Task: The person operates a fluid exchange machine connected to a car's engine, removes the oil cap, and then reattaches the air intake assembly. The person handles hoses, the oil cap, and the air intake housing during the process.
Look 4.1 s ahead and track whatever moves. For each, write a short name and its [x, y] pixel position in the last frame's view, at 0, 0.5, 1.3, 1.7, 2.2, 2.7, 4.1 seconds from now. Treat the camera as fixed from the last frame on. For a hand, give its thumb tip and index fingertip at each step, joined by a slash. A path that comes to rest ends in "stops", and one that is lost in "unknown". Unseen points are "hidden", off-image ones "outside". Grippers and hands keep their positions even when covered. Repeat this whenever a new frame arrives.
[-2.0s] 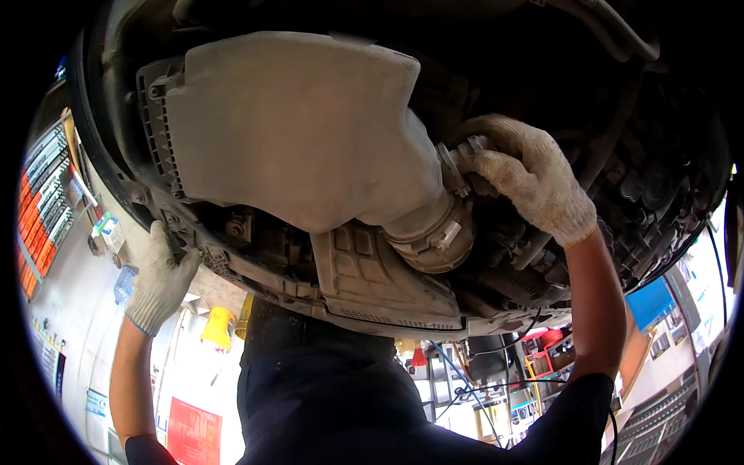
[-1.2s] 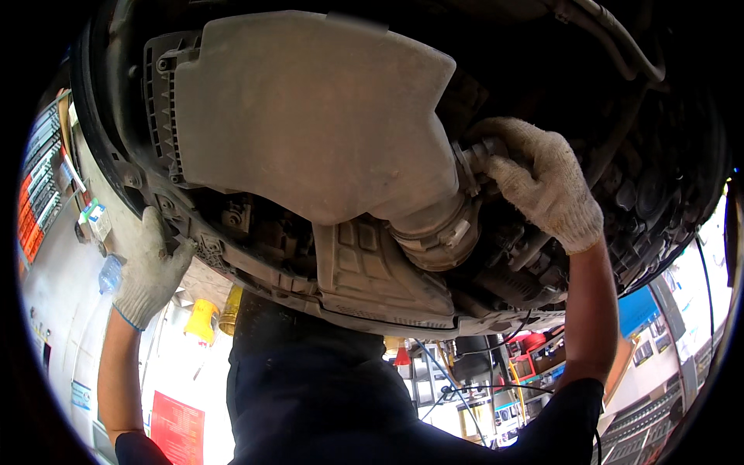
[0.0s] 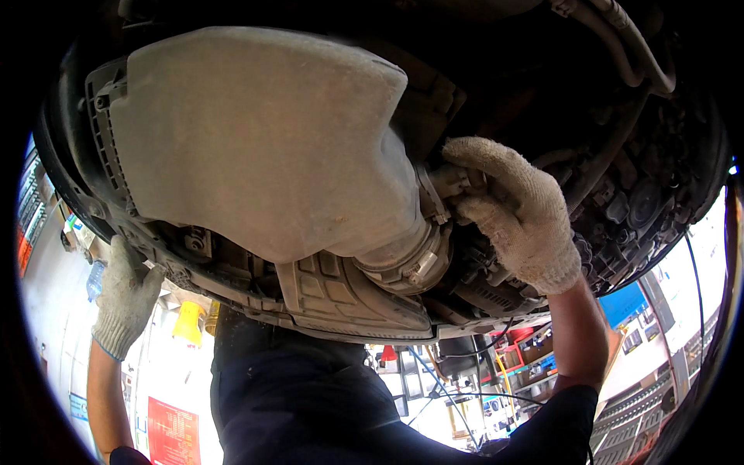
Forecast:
left hand: [154, 273]/[137, 241] [154, 275]/[137, 237] [157, 273]/[135, 234] [154, 273]/[136, 238] [156, 275]/[139, 242] [154, 271]/[136, 250] [173, 242]/[150, 213]
right hand: [462, 204]/[448, 148] [463, 201]/[469, 139] [474, 188]/[455, 155] [464, 184]/[448, 159] [464, 177]/[455, 167] [477, 178]/[466, 146] [363, 326]/[385, 317]

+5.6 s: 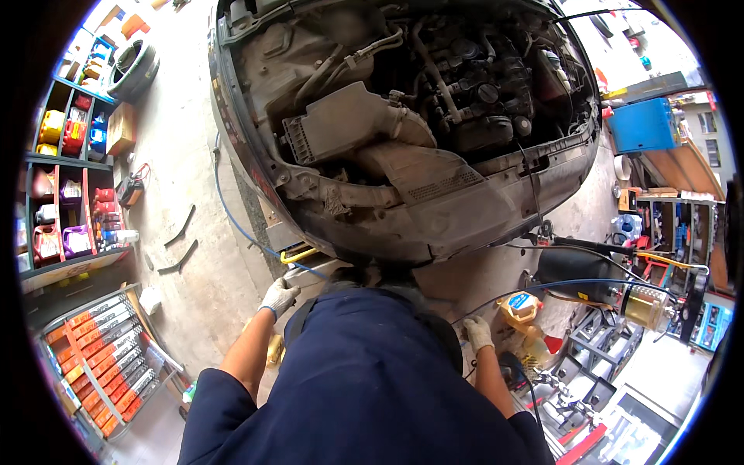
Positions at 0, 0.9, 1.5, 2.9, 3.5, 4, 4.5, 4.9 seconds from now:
left hand: [300, 287]/[292, 290] [304, 293]/[296, 297] [303, 294]/[295, 298] [305, 295]/[296, 299] [308, 290]/[300, 292] [388, 202]/[374, 198] [401, 177]/[383, 185] [404, 175]/[397, 189]
right hand: [465, 319]/[463, 319] [461, 324]/[460, 322] [460, 324]/[458, 322] [459, 323]/[456, 323] [461, 317]/[458, 316] [476, 184]/[483, 176] [432, 148]/[437, 149] [426, 151]/[441, 155]

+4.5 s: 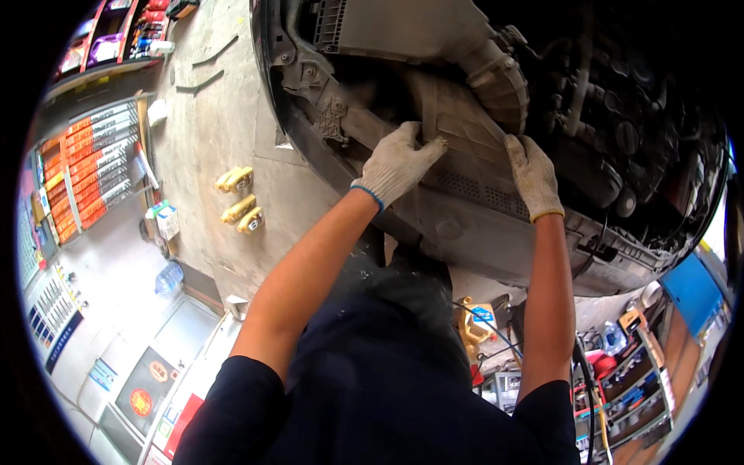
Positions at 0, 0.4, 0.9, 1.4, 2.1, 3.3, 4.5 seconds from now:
ribbed plastic air intake duct: [467, 145] [473, 146] [484, 142] [491, 147] [485, 148] [486, 168] [486, 168]
left hand: [439, 144]/[415, 133] [445, 144]/[428, 152] [449, 144]/[430, 159] [448, 143]/[432, 152] [455, 114]/[422, 121] [340, 67]/[316, 25] [351, 60]/[319, 16]
right hand: [509, 136]/[517, 139] [500, 135]/[515, 150] [509, 135]/[521, 155] [506, 134]/[523, 157] [494, 128]/[513, 132] [494, 73]/[523, 48] [441, 112]/[456, 76]

